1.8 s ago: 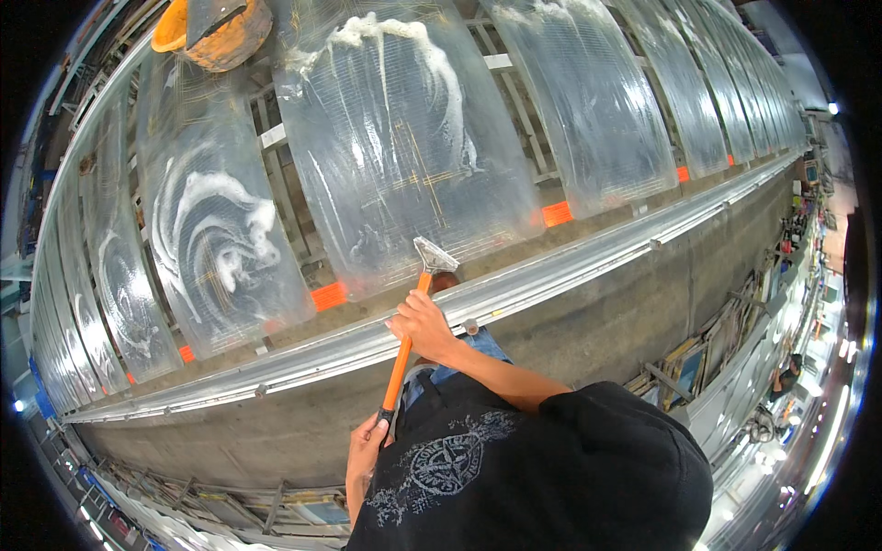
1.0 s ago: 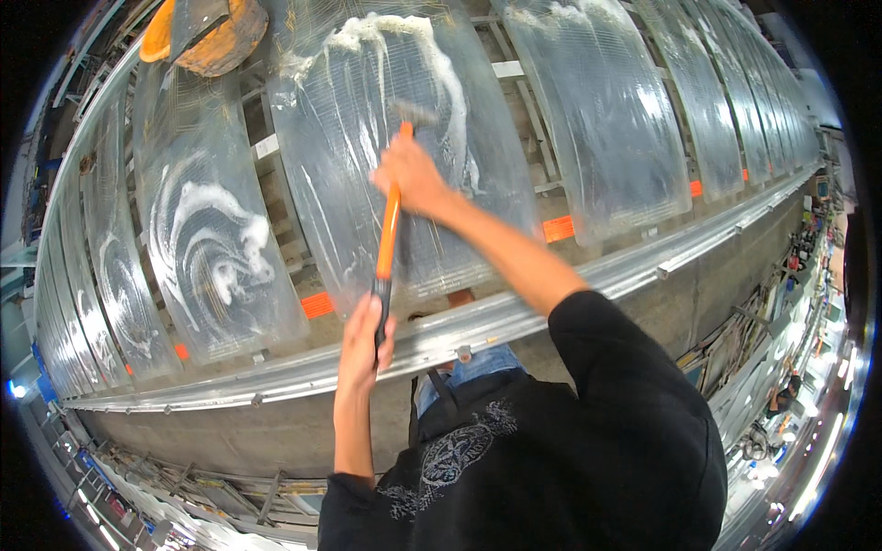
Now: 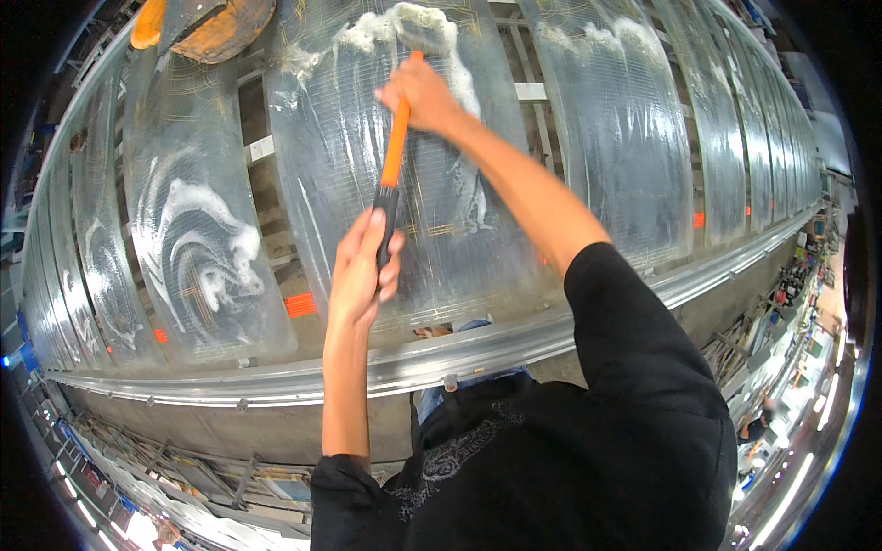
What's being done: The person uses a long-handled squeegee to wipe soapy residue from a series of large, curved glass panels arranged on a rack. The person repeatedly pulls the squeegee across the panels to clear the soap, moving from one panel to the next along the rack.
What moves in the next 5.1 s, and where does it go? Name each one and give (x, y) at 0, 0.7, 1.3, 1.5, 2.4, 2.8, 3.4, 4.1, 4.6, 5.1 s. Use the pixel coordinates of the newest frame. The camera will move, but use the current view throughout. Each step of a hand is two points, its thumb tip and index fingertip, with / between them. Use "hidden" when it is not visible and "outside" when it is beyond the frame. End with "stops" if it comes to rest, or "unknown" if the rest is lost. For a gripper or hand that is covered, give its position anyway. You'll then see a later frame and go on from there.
orange long-handled squeegee: (395, 149) (417, 310) (441, 285) (454, 364) (444, 279) (466, 333) (437, 214) (417, 346) (367, 361) (313, 395)
left hand: (379, 209)/(394, 219) (399, 391)/(404, 374) (431, 368)/(437, 362) (430, 436)/(434, 422) (431, 361)/(432, 347) (449, 411)/(453, 397) (425, 289)/(431, 288) (359, 397)/(362, 386) (325, 428)/(329, 414) (299, 456)/(301, 442)
right hand: (379, 99)/(400, 102) (399, 271)/(413, 274) (421, 241)/(439, 242) (438, 332)/(455, 335) (429, 230)/(451, 234) (452, 289)/(470, 296) (423, 162)/(441, 160) (415, 314)/(430, 322) (367, 333)/(377, 337) (317, 365)/(320, 364)

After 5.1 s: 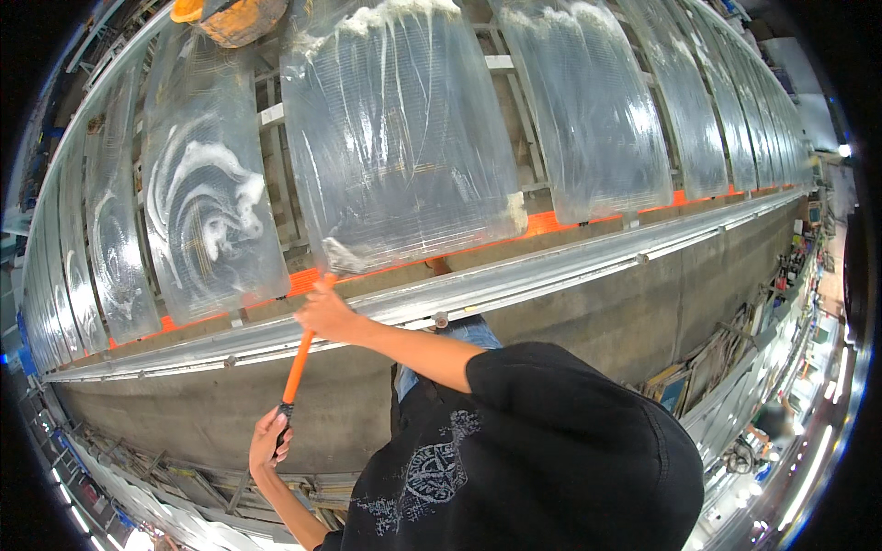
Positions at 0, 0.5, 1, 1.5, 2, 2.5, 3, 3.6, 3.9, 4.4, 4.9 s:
orange long-handled squeegee: (303, 351) (398, 325) (376, 224) (369, 270) (386, 169) (368, 276) (367, 149) (375, 214) (365, 114) (409, 315) (378, 92)
left hand: (284, 416)/(289, 404) (376, 401)/(383, 391) (373, 298)/(383, 295) (360, 348)/(370, 346) (388, 227)/(400, 238) (369, 358)/(380, 355) (359, 204)/(373, 210) (374, 289)/(384, 293) (356, 152)/(370, 160) (397, 397)/(403, 383) (372, 117)/(386, 131)
right hand: (309, 321)/(313, 320) (386, 300)/(391, 299) (356, 183)/(372, 185) (355, 240)/(361, 241) (361, 133)/(381, 135) (349, 246)/(360, 248) (348, 115)/(368, 117) (350, 179)/(370, 183) (352, 77)/(362, 78) (391, 282)/(408, 285) (357, 59)/(376, 61)

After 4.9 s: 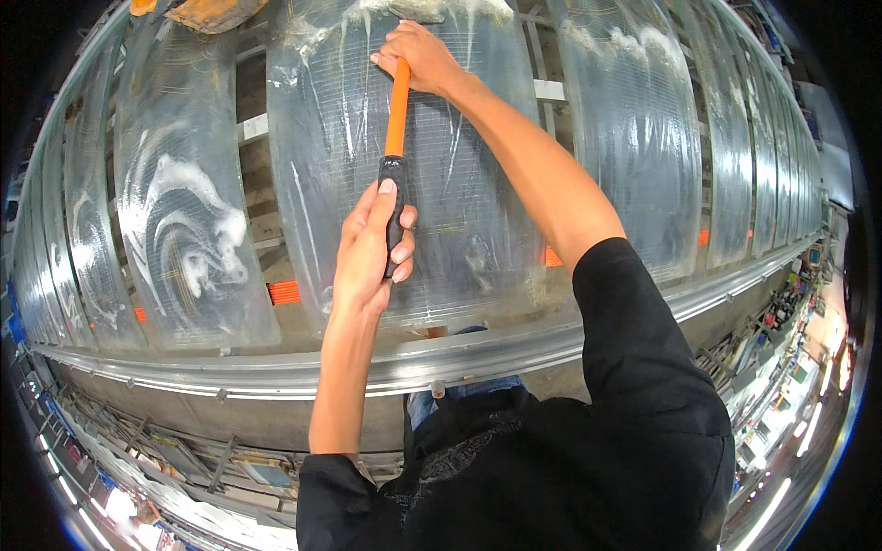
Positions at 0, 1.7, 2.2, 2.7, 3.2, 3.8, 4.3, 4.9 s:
orange long-handled squeegee: (397, 121) (413, 279) (396, 200) (326, 341) (327, 343) (357, 370) (341, 278) (297, 361)
left hand: (386, 177)/(403, 193) (397, 385)/(404, 371) (386, 281)/(396, 277) (322, 424)/(327, 406) (321, 421)/(326, 402) (362, 445)/(371, 431) (344, 364)/(357, 348) (263, 431)/(269, 417)
right hand: (374, 62)/(398, 66) (396, 237)/(422, 249) (381, 140)/(405, 135) (308, 314)/(329, 309) (319, 307)/(327, 305) (334, 340)/(349, 338) (311, 235)/(340, 228) (299, 347)/(306, 339)

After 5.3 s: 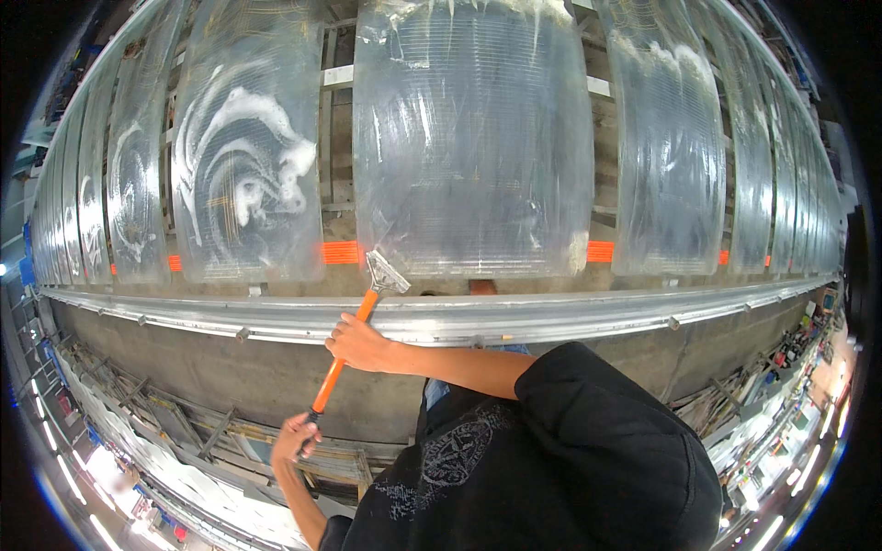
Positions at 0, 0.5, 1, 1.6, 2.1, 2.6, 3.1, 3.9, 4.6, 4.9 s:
orange long-handled squeegee: (339, 364) (385, 341) (419, 230) (445, 81) (268, 278) (246, 293) (227, 332) (191, 288) (198, 317) (187, 278)
left hand: (314, 424)/(318, 419) (372, 401)/(379, 395) (390, 309)/(395, 314) (427, 160)/(426, 178) (262, 358)/(273, 348) (261, 366)/(273, 356) (239, 395)/(250, 388) (182, 345)/(199, 346) (191, 369)/(206, 369) (178, 333)/(195, 333)
right hand: (342, 355)/(341, 345) (369, 337)/(379, 335) (398, 219)/(414, 229) (492, 89)/(527, 65) (353, 287)/(383, 245) (487, 156)/(533, 146) (238, 319)/(215, 298) (181, 270)/(189, 271) (187, 301)/(193, 301) (175, 259)/(184, 260)

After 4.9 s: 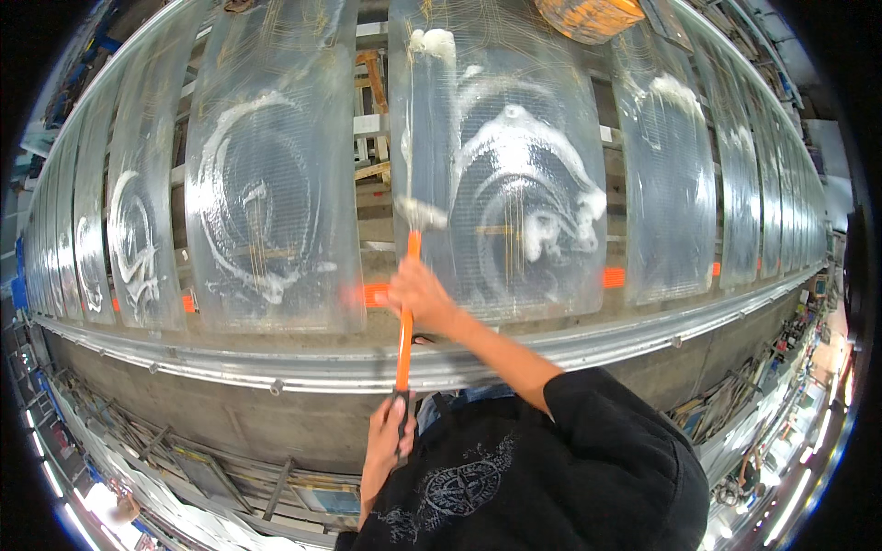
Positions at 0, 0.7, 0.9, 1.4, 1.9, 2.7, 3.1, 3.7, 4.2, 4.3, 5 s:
orange long-handled squeegee: (407, 325) (413, 348) (423, 387) (417, 166) (433, 384) (446, 334) (472, 293) (466, 331) (419, 369) (396, 375) (489, 349)
left hand: (399, 400)/(412, 395) (396, 415)/(409, 410) (399, 453)/(409, 446) (400, 226)/(420, 233) (408, 451)/(417, 444) (422, 404)/(434, 397) (449, 358)/(459, 354) (440, 405)/(450, 398) (371, 428)/(378, 428) (338, 426)/(343, 425) (440, 395)/(436, 404)
right hand: (379, 300)/(403, 302) (405, 323)/(410, 323) (411, 373)/(413, 370) (400, 129)/(418, 134) (419, 360)/(428, 364) (436, 297)/(447, 303) (459, 242)/(476, 253) (455, 298)/(470, 306) (418, 357)/(425, 354) (398, 367)/(401, 361) (491, 319)/(499, 322)

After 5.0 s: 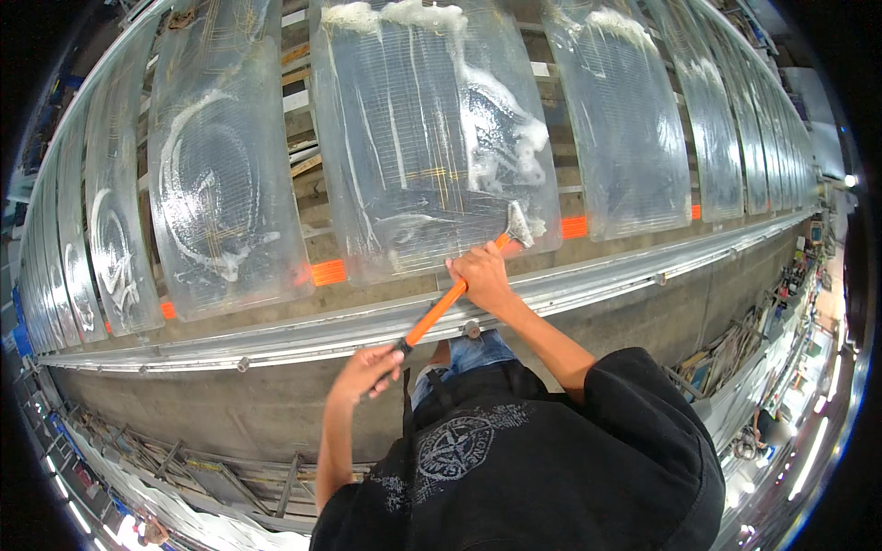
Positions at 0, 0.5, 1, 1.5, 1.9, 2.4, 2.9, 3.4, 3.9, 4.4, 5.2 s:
orange long-handled squeegee: (444, 304) (393, 221) (402, 317) (406, 130) (419, 280) (433, 200) (442, 217) (449, 291) (454, 97) (495, 320) (503, 226)
left hand: (395, 357)/(395, 367) (382, 298)/(399, 300) (380, 387)/(395, 383) (384, 189)/(405, 198) (393, 356)/(408, 350) (418, 272)/(433, 271) (432, 292)/(447, 287) (446, 367)/(457, 357) (448, 147)/(464, 152) (486, 392)/(493, 383) (502, 300)/(511, 293)
right hand: (443, 273)/(452, 277) (369, 187)/(395, 189) (389, 288)/(400, 288) (385, 95)/(410, 99) (403, 247)/(421, 248) (408, 162)/(431, 167) (421, 178)/(440, 181) (430, 250)/(442, 253) (428, 64)/(447, 69) (479, 303)/(494, 295) (478, 194)/(495, 197)

